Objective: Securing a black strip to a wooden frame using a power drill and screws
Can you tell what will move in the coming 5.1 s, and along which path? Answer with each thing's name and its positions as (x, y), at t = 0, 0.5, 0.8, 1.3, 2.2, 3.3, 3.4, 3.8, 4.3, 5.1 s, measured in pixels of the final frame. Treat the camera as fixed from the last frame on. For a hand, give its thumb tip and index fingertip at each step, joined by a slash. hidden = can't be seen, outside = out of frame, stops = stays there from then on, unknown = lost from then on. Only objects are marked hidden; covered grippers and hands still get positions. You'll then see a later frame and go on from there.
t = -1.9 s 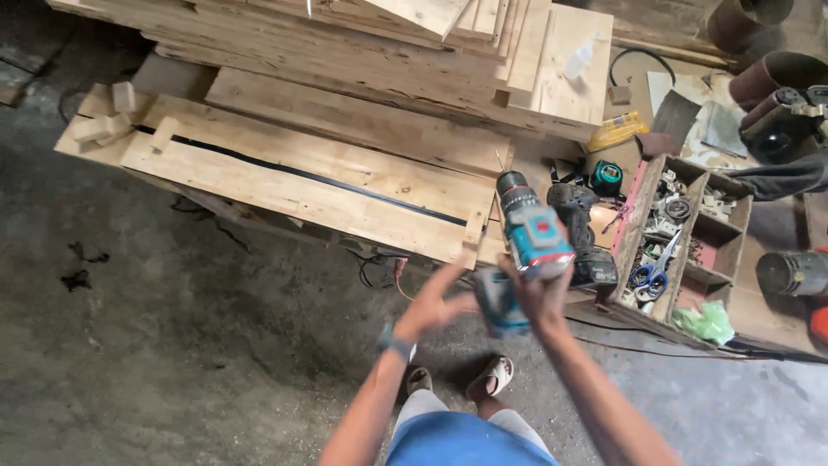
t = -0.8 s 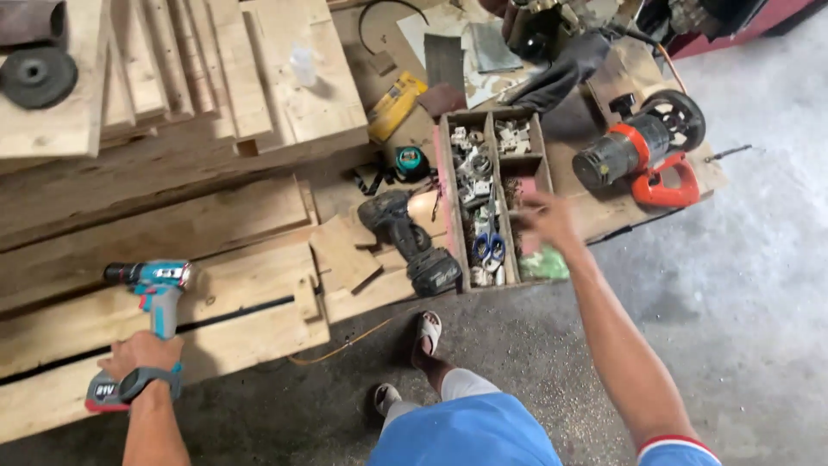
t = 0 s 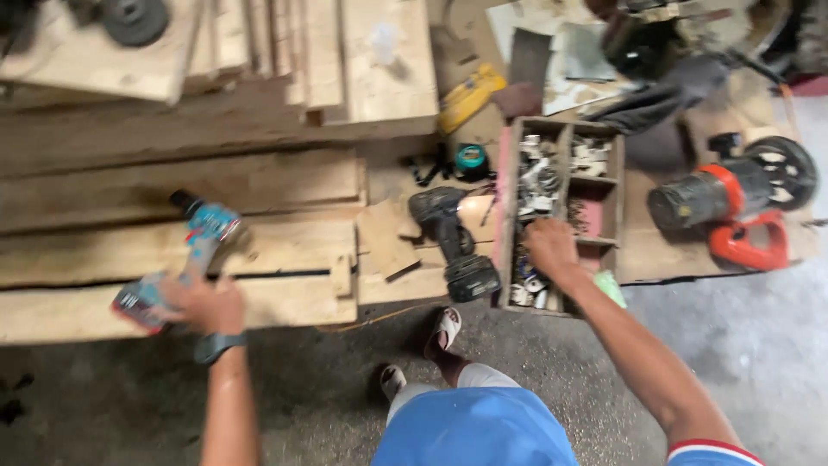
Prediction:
black impact driver: (453, 241) (453, 241) (453, 241) (453, 241) (464, 259) (414, 423) (409, 425) (407, 372) (391, 358) (372, 333)
small screw: hidden hidden hidden (383, 327) hidden (345, 333) (354, 329) (352, 297) (348, 295) (306, 318)
left hand: (226, 280)/(198, 261) (330, 354)/(325, 340) (324, 385)/(323, 377) (376, 323)/(382, 311) (321, 322)/(331, 326) (342, 322)/(344, 337) (348, 319)/(353, 327) (376, 287)/(380, 276) (371, 282)/(378, 274) (371, 288)/(347, 291)
right hand: (550, 242)/(536, 247) (531, 243)/(535, 245) (537, 233)/(533, 243) (388, 325)/(386, 325) (444, 268)/(474, 202) (389, 430)/(400, 375) (381, 432)/(393, 371) (379, 369)/(384, 353) (359, 352)/(364, 347) (336, 341)/(346, 323)

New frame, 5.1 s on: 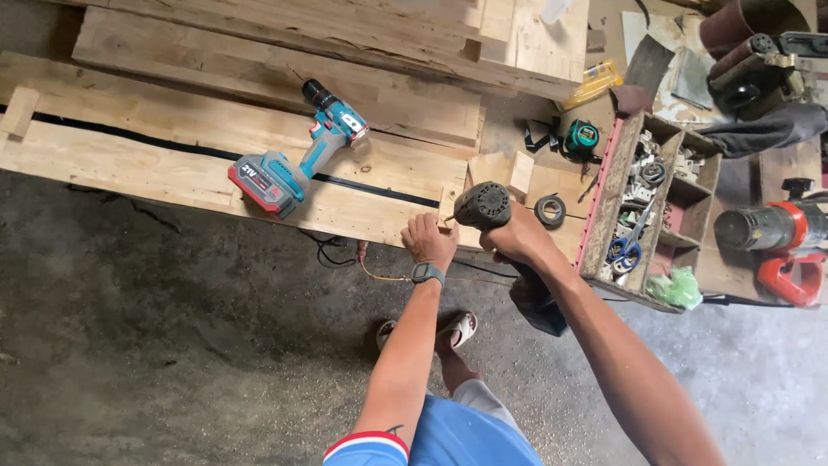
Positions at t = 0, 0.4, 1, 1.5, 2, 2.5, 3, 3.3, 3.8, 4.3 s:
left hand: (457, 228)/(437, 224) (448, 230)/(437, 224) (447, 233)/(438, 223) (446, 232)/(439, 222) (450, 232)/(439, 222) (497, 181)/(501, 195) (494, 178)/(503, 191) (491, 179)/(501, 193) stops

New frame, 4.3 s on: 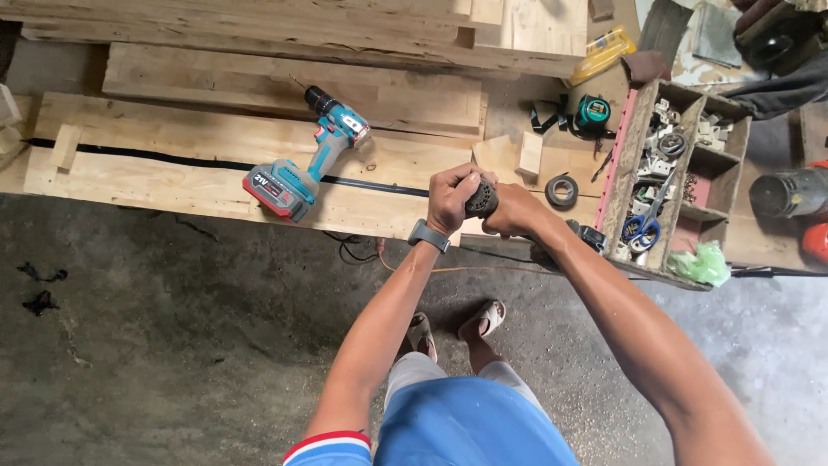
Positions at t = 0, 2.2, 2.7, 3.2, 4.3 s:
teal cordless drill: (316, 157) (316, 157) (316, 157) (316, 157) (190, 177)
black impact driver: (517, 221) (659, 171) hidden hidden hidden
left hand: (482, 172)/(497, 180) (459, 215)/(441, 196) (369, 233)/(363, 242) (86, 182)/(74, 162) (95, 161)/(49, 141)
right hand: (486, 228)/(490, 219) (640, 196)/(667, 128) unknown

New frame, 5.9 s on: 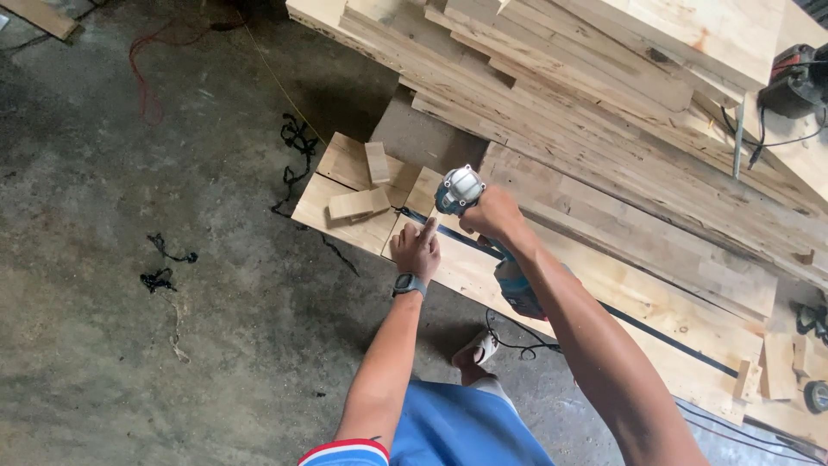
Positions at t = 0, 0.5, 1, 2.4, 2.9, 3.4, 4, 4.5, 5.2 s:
teal cordless drill: (489, 238) (490, 239) (489, 242) (495, 240) (509, 269) (576, 299) (559, 298) (628, 318) (628, 318)
left hand: (429, 233)/(435, 220) (431, 234)/(436, 218) (432, 234)/(437, 219) (432, 234)/(435, 220) (414, 232)/(431, 222) (423, 235)/(428, 217) (519, 308)/(509, 269) unknown
right hand: (465, 228)/(469, 221) (466, 230)/(471, 224) (472, 228)/(474, 215) (468, 231)/(472, 219) (479, 254)/(480, 238) (553, 301)/(537, 258) (547, 299)/(547, 286) (702, 370)/(691, 309) outside

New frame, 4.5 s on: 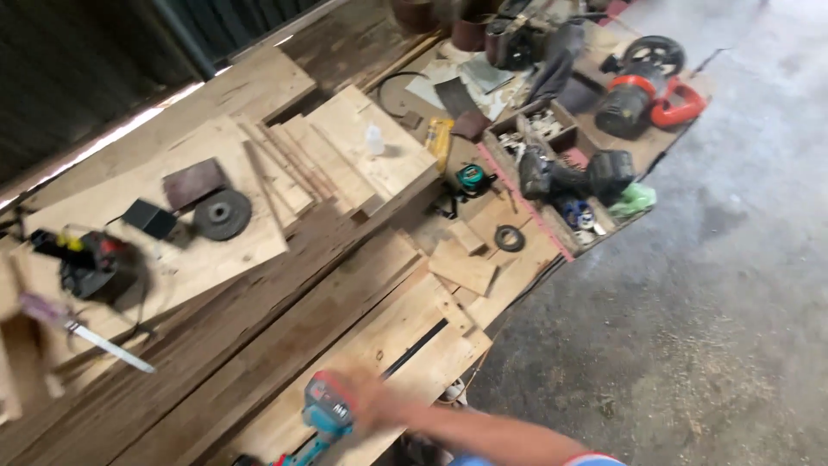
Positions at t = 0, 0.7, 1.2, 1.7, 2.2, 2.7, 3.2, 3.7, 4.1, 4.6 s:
black impact driver: (572, 176) (582, 167) (768, 238) (717, 283) (608, 345) (451, 436) outside outside outside outside
right hand: (332, 450)/(319, 373) (568, 186)/(545, 136) (752, 242)/(765, 184) (726, 275)/(714, 254) unknown

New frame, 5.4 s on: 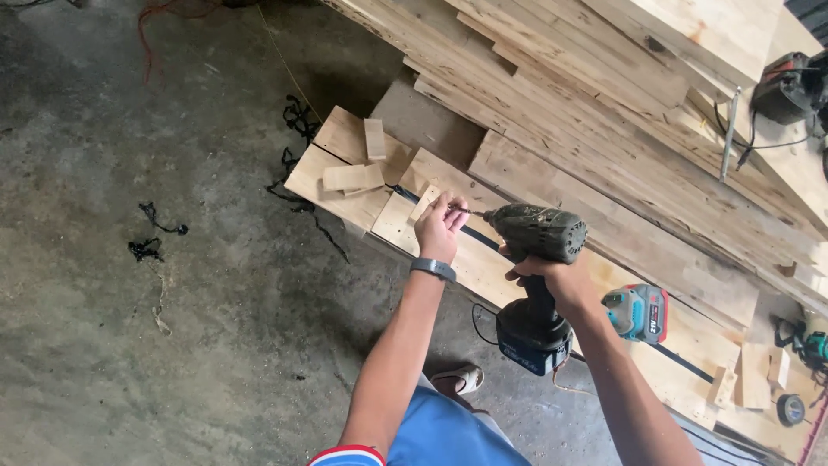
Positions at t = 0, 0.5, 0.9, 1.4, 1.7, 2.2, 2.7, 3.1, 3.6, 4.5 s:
black impact driver: (537, 280) (513, 252) (505, 242) (497, 228) (494, 205) (493, 198) (495, 198) (496, 195) (495, 199) (491, 202)
small screw: (458, 208) (442, 196) (440, 191) (432, 189) (430, 186) (429, 180) (432, 180) (433, 178) hidden hidden
left hand: (441, 194)/(449, 193) (458, 196)/(463, 186) (466, 209)/(441, 190) (443, 207)/(447, 214) (428, 214)/(428, 208) (426, 216)/(433, 200) (426, 216)/(430, 199) (427, 216)/(431, 199) stops
right hand: (506, 263)/(511, 258) (480, 236)/(487, 230) (460, 225)/(478, 209) (459, 209)/(467, 203) (460, 197)/(465, 192) (456, 192)/(460, 190) (460, 194)/(461, 192) (463, 189)/(465, 191) (462, 200)/(463, 190) (457, 201)/(460, 183)

